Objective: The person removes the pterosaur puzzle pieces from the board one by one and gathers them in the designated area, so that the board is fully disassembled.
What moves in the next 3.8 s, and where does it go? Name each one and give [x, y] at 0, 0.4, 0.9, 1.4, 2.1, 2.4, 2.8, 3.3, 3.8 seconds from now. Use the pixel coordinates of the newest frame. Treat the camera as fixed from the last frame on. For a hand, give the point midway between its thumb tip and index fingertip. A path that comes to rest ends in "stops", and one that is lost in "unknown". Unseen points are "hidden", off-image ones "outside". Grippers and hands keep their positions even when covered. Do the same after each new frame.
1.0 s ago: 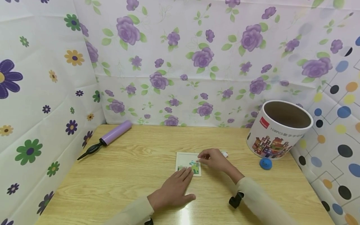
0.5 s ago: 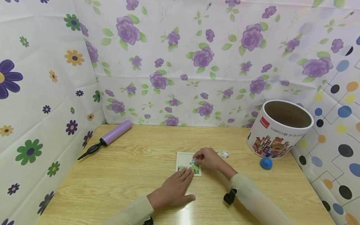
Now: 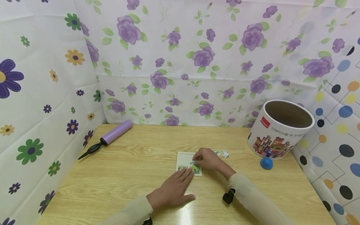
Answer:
white and teal puzzle piece: [194, 163] [194, 163] [195, 163] [197, 161] [221, 161] [227, 162] [227, 163] [226, 163] hidden
right hand: [191, 160] [191, 159] [191, 158] [194, 156] [217, 155] [223, 156] [222, 158] [221, 158] [215, 157]

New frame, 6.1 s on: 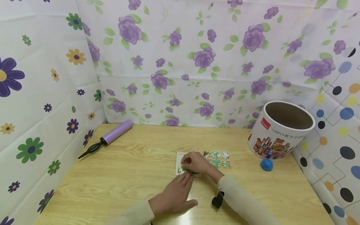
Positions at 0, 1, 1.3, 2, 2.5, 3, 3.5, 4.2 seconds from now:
green puzzle piece with dark patch: [182, 169] [196, 165] [203, 167] [208, 173] stops
right hand: [179, 164] [193, 158] [201, 159] [205, 166] [205, 166] [197, 163] [190, 162] [191, 165]

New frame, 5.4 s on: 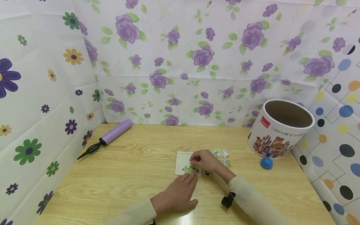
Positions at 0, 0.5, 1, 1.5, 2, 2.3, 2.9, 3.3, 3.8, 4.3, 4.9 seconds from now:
light green puzzle piece: [188, 169] [188, 169] [187, 169] [189, 167] [208, 165] [216, 169] [217, 172] stops
right hand: [188, 161] [185, 162] [183, 166] [185, 161] [203, 160] [212, 164] [213, 168] [211, 166] [197, 161] [193, 164] [195, 161]

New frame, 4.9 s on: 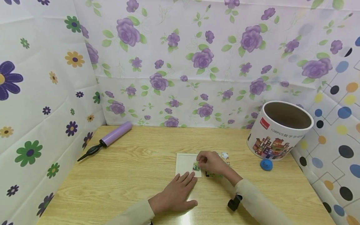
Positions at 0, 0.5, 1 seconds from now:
green and yellow puzzle piece: [197, 167] [212, 165] [225, 171]
right hand: [195, 162] [209, 161] [224, 165]

